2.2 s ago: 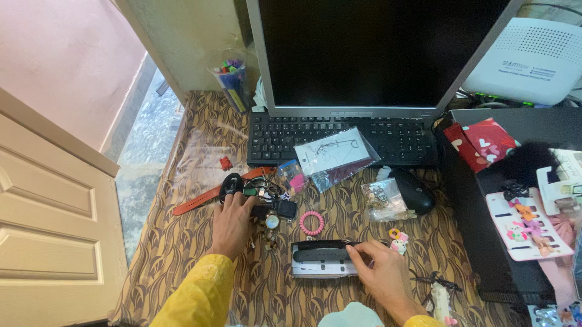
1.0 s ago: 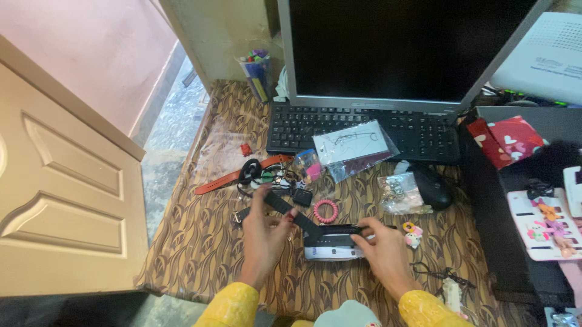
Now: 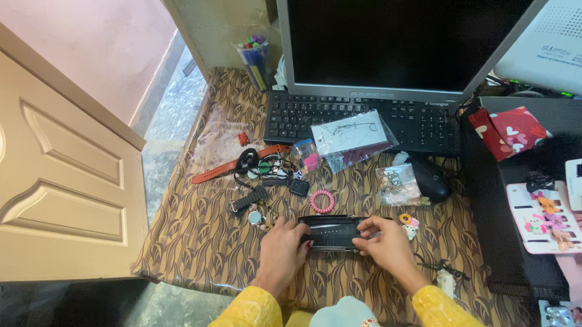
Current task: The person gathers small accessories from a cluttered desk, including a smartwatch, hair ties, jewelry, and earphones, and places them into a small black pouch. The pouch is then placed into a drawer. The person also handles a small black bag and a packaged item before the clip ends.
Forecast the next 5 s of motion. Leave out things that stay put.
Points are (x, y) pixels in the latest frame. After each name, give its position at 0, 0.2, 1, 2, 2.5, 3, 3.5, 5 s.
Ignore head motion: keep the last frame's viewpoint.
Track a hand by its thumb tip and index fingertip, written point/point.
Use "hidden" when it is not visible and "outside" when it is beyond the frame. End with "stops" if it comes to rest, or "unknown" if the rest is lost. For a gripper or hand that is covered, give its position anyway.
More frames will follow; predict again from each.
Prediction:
black perforated watch strap: (332, 236) (332, 236) (331, 236) (328, 223) (328, 223) hidden hidden hidden
black watch strap with silver buckle: (248, 201) (248, 201) (248, 201) (249, 199) (238, 191) (329, 221) (316, 225) (319, 232)
left hand: (309, 244)/(307, 234) (308, 247)/(306, 231) (308, 249)/(302, 230) (235, 212)/(227, 198) (247, 197)/(241, 191) (326, 222)/(333, 209) (301, 223)/(302, 217) (237, 208)/(224, 208)
right hand: (357, 243)/(362, 232) (354, 243)/(362, 230) (355, 243)/(356, 234) (354, 216)/(355, 210) (340, 219)/(340, 213) (352, 208)/(340, 213) (333, 221)/(336, 218) (340, 222)/(344, 218)

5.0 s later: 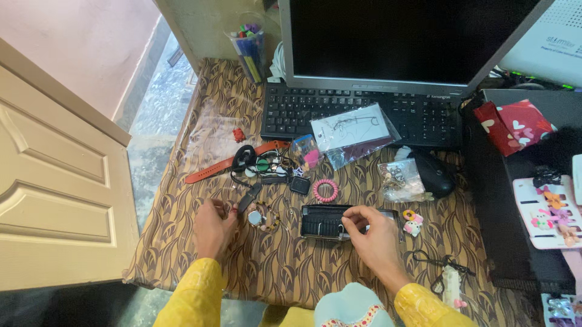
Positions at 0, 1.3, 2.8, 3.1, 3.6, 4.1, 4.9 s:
short plain black watch strap: (248, 197) (332, 214) (321, 217) (321, 217) hidden hidden hidden
smartwatch with orange strap: (240, 160) (240, 160) (247, 140) (306, 189) (332, 180) (327, 190) (341, 209)
left hand: (237, 206)/(222, 206) (312, 212)/(308, 202) (223, 157)/(229, 148) (294, 196)/(297, 179) (315, 184)/(315, 166) (324, 185)/(331, 176) (338, 201)/(337, 196)
right hand: (345, 219)/(348, 215) (355, 214)/(357, 208) (326, 197)/(322, 193) (330, 180)/(329, 167) (341, 200)/(333, 191) (342, 211)/(339, 211) (377, 217)/(376, 211)

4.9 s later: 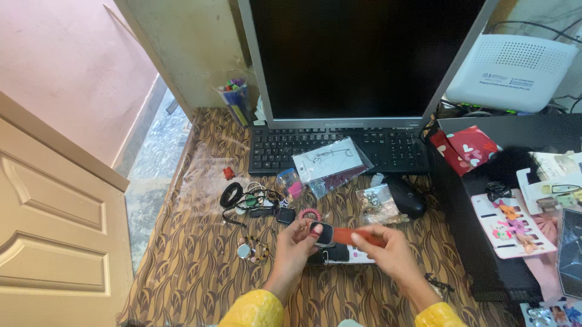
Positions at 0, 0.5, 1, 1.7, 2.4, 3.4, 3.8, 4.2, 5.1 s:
smartwatch with orange strap: (322, 233) (349, 228) (350, 242) (328, 238) (308, 243) (308, 241) (306, 240) (307, 239) (336, 242)
black strapless smartwatch body: (286, 215) (286, 215) (286, 215) (286, 215) (286, 215) (286, 215) (286, 215) (284, 211) (333, 236)
left hand: (317, 226)/(317, 222) (355, 213)/(345, 209) (333, 240)/(328, 236) (324, 243)/(321, 230) (299, 237)/(297, 232) (293, 252)/(304, 226) (269, 224)/(276, 211) (277, 215)/(281, 204) (253, 222)/(262, 208)
right hand: (354, 238)/(354, 233) (353, 232)/(352, 206) (357, 245)/(359, 229) (331, 230)/(328, 220) (337, 244)/(340, 234) (336, 250)/(339, 241) (342, 242)/(345, 237) (345, 243)/(346, 240) (336, 240)/(337, 227)

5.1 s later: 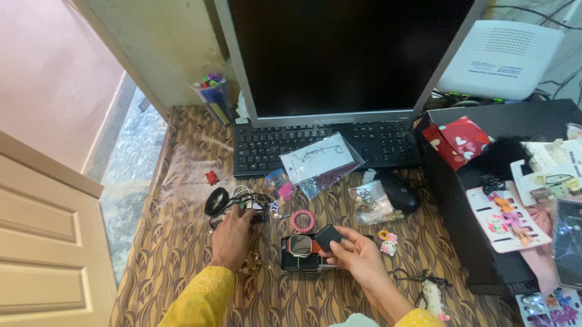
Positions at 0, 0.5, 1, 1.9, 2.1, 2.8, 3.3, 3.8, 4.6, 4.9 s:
black strapless smartwatch body: (328, 238) (346, 246) (363, 238) (290, 261) (287, 259) (292, 257) stops
dark folded watch band: (257, 217) (301, 250) (344, 262) hidden hidden hidden hidden hidden (337, 262) (337, 262)
left hand: (243, 229)/(252, 213) (295, 253)/(301, 248) (337, 261)/(341, 255) (284, 273)/(280, 259) (288, 273)/(278, 258) (297, 264)/(285, 241) (299, 259)/(290, 241) (301, 260)/(283, 241) (226, 224)/(223, 212) (221, 224)/(221, 210)
right hand: (332, 243)/(332, 229) (349, 244)/(345, 242) (368, 239)/(368, 231) (293, 257)/(287, 245) (286, 255)/(282, 245) (309, 263)/(310, 255) (311, 257)/(308, 245) (309, 253)/(315, 249) (336, 254)/(335, 248) (342, 257)/(342, 249)

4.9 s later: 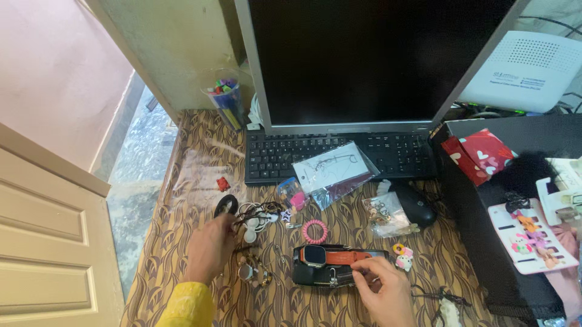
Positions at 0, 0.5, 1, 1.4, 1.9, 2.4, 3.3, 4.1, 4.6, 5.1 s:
green and white round pieces: (250, 229) (248, 237) (338, 258) (386, 268) (390, 265) hidden hidden (395, 268) stops
gold watch with dark cord strap: (256, 212) (259, 219) (259, 219) (259, 219) (259, 219) (274, 212) (325, 241) (357, 227) (390, 206) (360, 226)
left hand: (232, 234)/(233, 220) (251, 243)/(241, 239) (317, 263)/(324, 258) (376, 271)/(372, 269) (381, 266)/(382, 264) (275, 221)/(273, 205) (329, 254)/(329, 230) (345, 210)/(350, 197) (371, 226)/(363, 242) (326, 196)/(341, 210)
right hand: (357, 272)/(356, 264) (387, 269)/(388, 262) (398, 273)/(396, 263) (393, 287)/(389, 257) (389, 279)/(393, 250) (380, 254)/(377, 240) (339, 227)/(328, 217) (361, 221)/(349, 207) (404, 193)/(382, 189) (368, 219)/(364, 204)

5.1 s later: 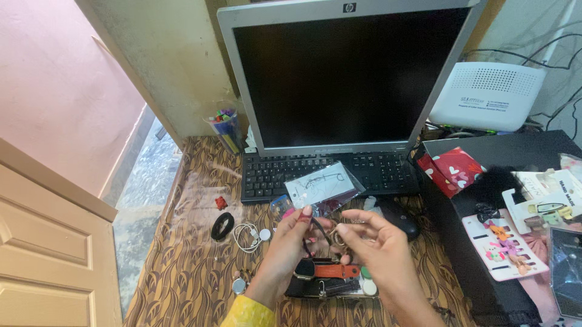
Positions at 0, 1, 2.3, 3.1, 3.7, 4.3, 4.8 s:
gold watch with dark cord strap: (337, 237) (319, 276) (327, 285) stops
left hand: (308, 210)/(322, 223) (289, 240)/(302, 248) (314, 296)/(312, 282) (309, 292)/(313, 287) (237, 250)/(240, 240) (240, 241)/(239, 236) (240, 239)/(244, 233)
right hand: (344, 230)/(342, 217) (323, 278)/(318, 266) (338, 282)/(340, 273) (344, 294)/(335, 278) (343, 274)/(347, 271) (351, 280)/(352, 276) (358, 279)/(360, 276)

